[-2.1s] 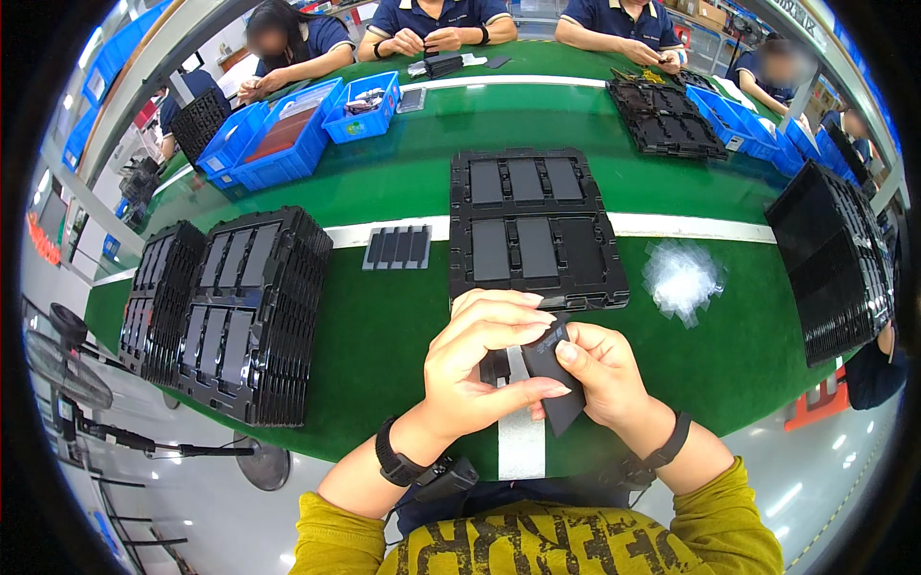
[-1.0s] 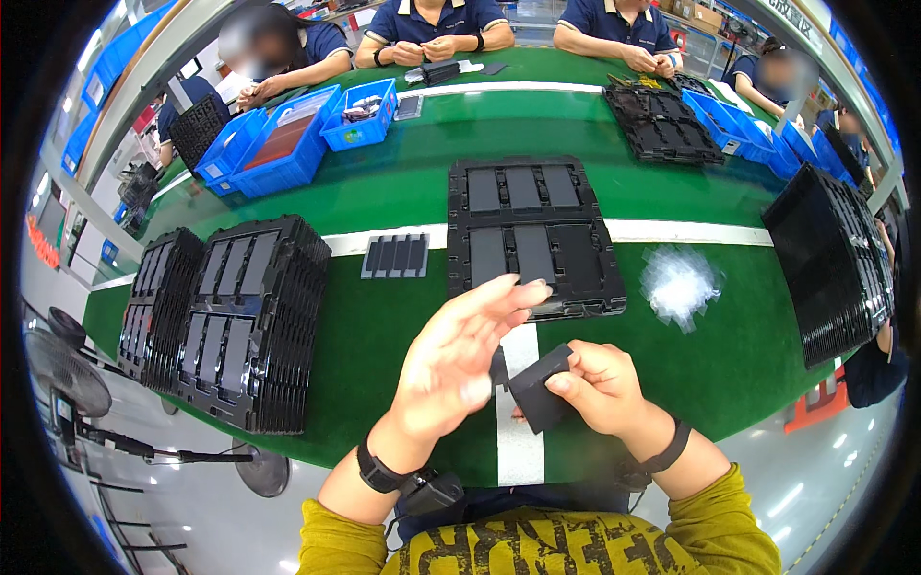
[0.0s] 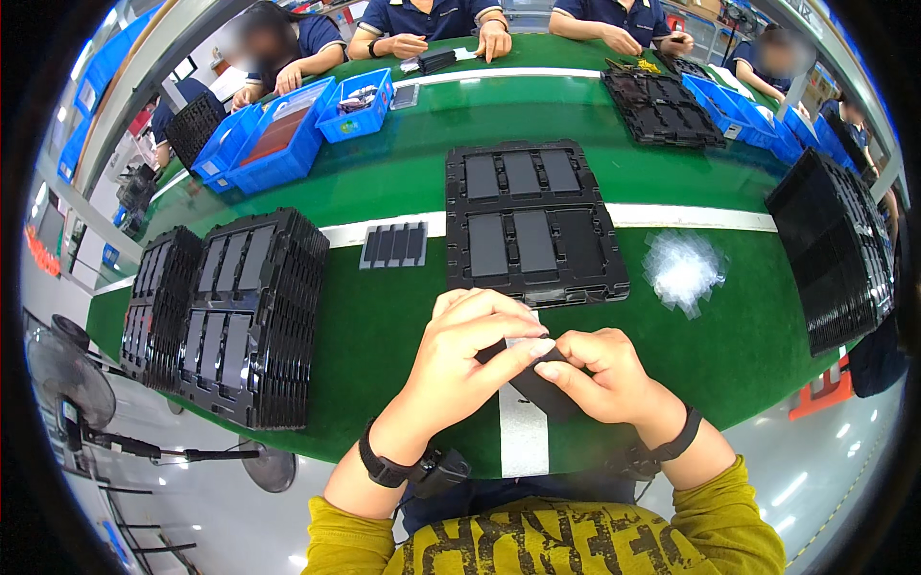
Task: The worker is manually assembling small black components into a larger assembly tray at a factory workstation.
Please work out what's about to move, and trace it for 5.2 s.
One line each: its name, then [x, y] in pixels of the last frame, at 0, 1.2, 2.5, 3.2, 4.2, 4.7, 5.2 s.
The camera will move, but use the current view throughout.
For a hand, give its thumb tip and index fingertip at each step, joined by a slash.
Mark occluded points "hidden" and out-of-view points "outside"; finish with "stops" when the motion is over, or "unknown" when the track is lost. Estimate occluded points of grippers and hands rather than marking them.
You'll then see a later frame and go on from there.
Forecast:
flat black rectangular battery: [544, 382] [565, 360] [568, 350] [515, 326] [580, 235] stops
left hand: [535, 342]/[538, 328] [534, 344]/[524, 341] [562, 364]/[557, 306] [510, 306]/[495, 302] [478, 363]/[459, 325] [479, 360]/[465, 339] [503, 345]/[489, 339]
right hand: [540, 372]/[549, 372] [558, 348]/[560, 348] [582, 324]/[566, 328] [543, 348]/[541, 337] [593, 257]/[607, 236] [538, 341]/[536, 332] [531, 343]/[537, 328]

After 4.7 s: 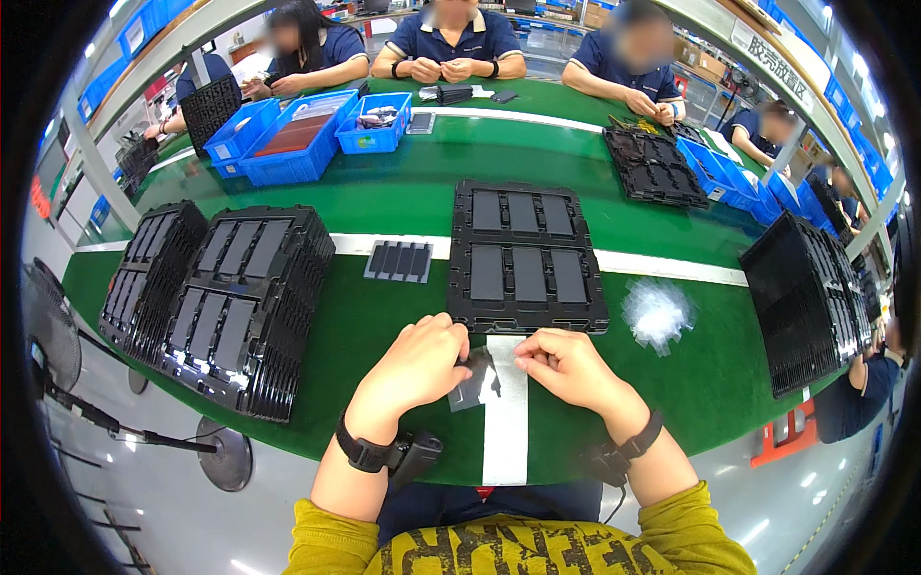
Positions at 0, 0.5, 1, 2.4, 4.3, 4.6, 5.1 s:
flat black rectangular battery: [528, 273] [528, 273] [528, 273] [528, 273] [525, 357] [530, 354] [533, 363]
clear sheet with black adhesive strips: [473, 379] [492, 373] [502, 377] [486, 399] stops
left hand: [466, 377]/[455, 355] [493, 363]/[480, 356] [496, 363]/[483, 362] [494, 315]/[490, 312] [517, 353]/[531, 302] [524, 351]/[531, 299] [500, 333]/[545, 315]
right hand: [522, 364]/[521, 355] [517, 364]/[524, 351] [528, 355]/[537, 347] [542, 303]/[561, 288] [536, 374]/[525, 386] [542, 371]/[527, 378] [537, 382]/[524, 392]

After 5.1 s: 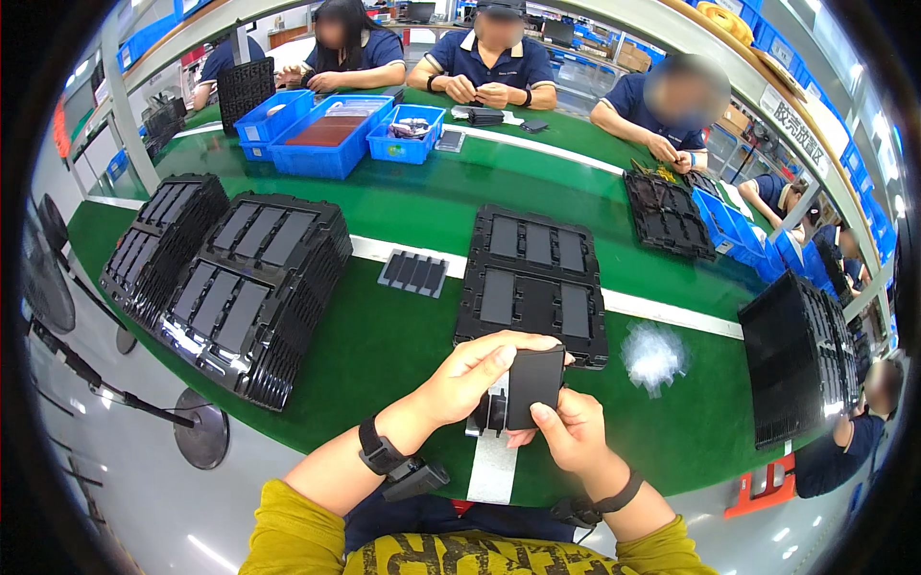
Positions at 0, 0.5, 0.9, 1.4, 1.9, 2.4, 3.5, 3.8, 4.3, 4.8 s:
flat black rectangular battery: [535, 387] [520, 396] [515, 391] [525, 386] [527, 393] [527, 390] [534, 390] [558, 390] [561, 405] [541, 422]
clear sheet with black adhesive strips: [489, 413] [489, 413] [489, 413] [489, 413] [489, 413] [489, 413] [489, 413] [489, 413] [492, 393] [482, 404]
left hand: [510, 354]/[553, 344] [499, 358]/[546, 320] [507, 357]/[540, 341] [515, 365]/[540, 334] [518, 380]/[539, 344] [509, 354]/[530, 344] [525, 380]/[532, 300] [534, 382]/[537, 319] [486, 431]/[503, 386] [480, 436]/[501, 391]
right hand: [535, 406]/[521, 414] [525, 414]/[508, 428] [519, 411]/[507, 423] [525, 411]/[514, 420] [525, 415]/[515, 424] [527, 410]/[514, 419] [549, 408]/[531, 396] [589, 403]/[542, 385] [570, 428]/[555, 400] [557, 441]/[541, 419]

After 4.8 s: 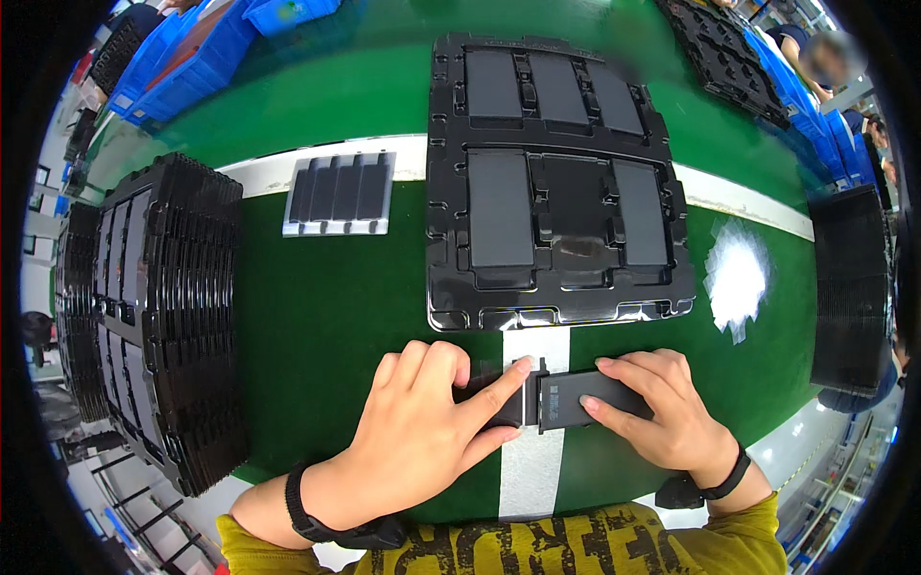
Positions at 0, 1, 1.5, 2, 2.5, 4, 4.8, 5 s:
clear sheet with black adhesive strips: [501, 401] [503, 401] [502, 400] [502, 399] [512, 395] [499, 434] stops
left hand: [504, 438]/[527, 369] [495, 441]/[520, 371] [497, 442]/[522, 372] [501, 441]/[524, 371] [518, 446]/[517, 414] unknown

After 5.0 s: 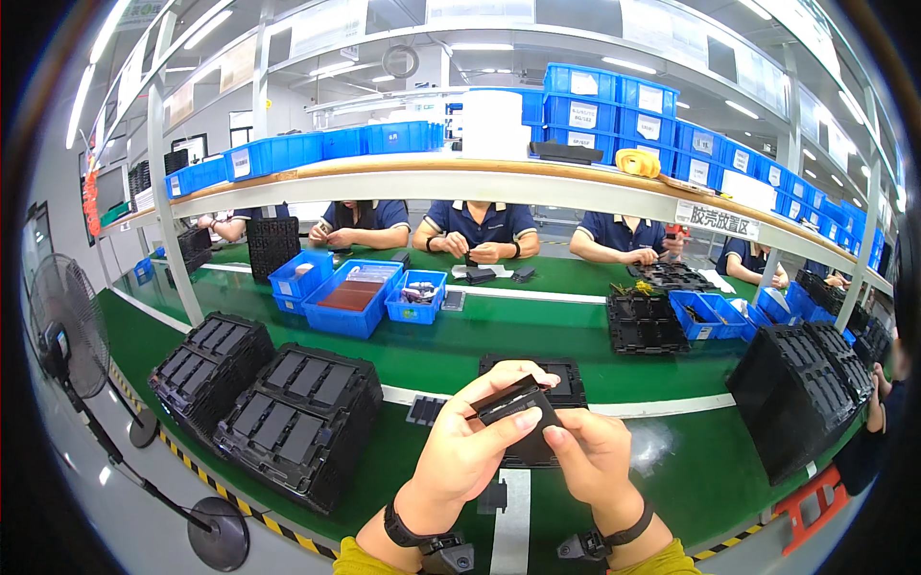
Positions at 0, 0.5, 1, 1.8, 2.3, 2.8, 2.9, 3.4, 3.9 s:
flat black rectangular battery: [522, 424] [530, 410] [550, 431] [557, 441] [566, 435] [547, 425] [539, 425] [548, 404] [556, 406]
left hand: [535, 421]/[540, 380] [545, 431]/[563, 383] [552, 448]/[586, 397] [550, 453]/[592, 397] [555, 441]/[590, 387] [556, 451]/[579, 396] [550, 448]/[574, 403] [539, 425]/[543, 350] [539, 426]/[547, 355]
right hand: [543, 430]/[540, 419] [554, 431]/[546, 411] [586, 433]/[597, 428] [586, 434]/[596, 427] [587, 430]/[595, 422] [589, 436]/[593, 434] [597, 431]/[601, 430] [560, 449]/[579, 435] [573, 437]/[580, 431]

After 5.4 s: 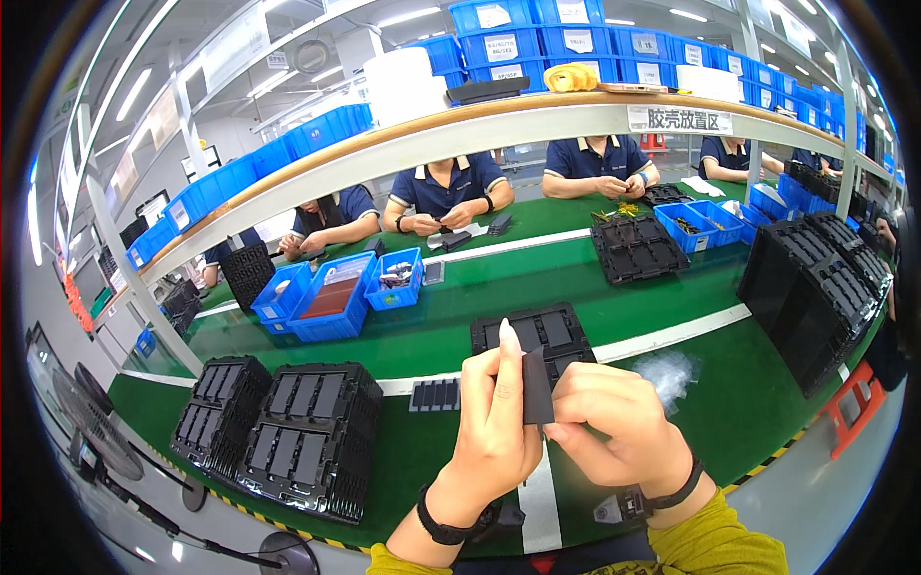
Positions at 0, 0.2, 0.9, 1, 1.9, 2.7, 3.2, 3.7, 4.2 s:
flat black rectangular battery: [535, 388] [532, 383] [536, 383] [539, 384] [547, 396] [522, 402] [525, 407] [539, 389] [527, 416]
left hand: [528, 392]/[514, 325] [521, 389]/[497, 326] [515, 387]/[508, 320] [520, 390]/[517, 321] [550, 401]/[547, 334] [515, 406]/[523, 339] [522, 415]/[516, 360] [539, 407]/[485, 385] [498, 386]/[539, 372]
right hand: [548, 427]/[559, 422] [551, 433]/[563, 423] [563, 416]/[568, 410] [564, 418]/[569, 412] [559, 395]/[575, 396] [541, 390]/[533, 371] [541, 399]/[545, 399] [557, 373]/[557, 374] [535, 401]/[538, 398]

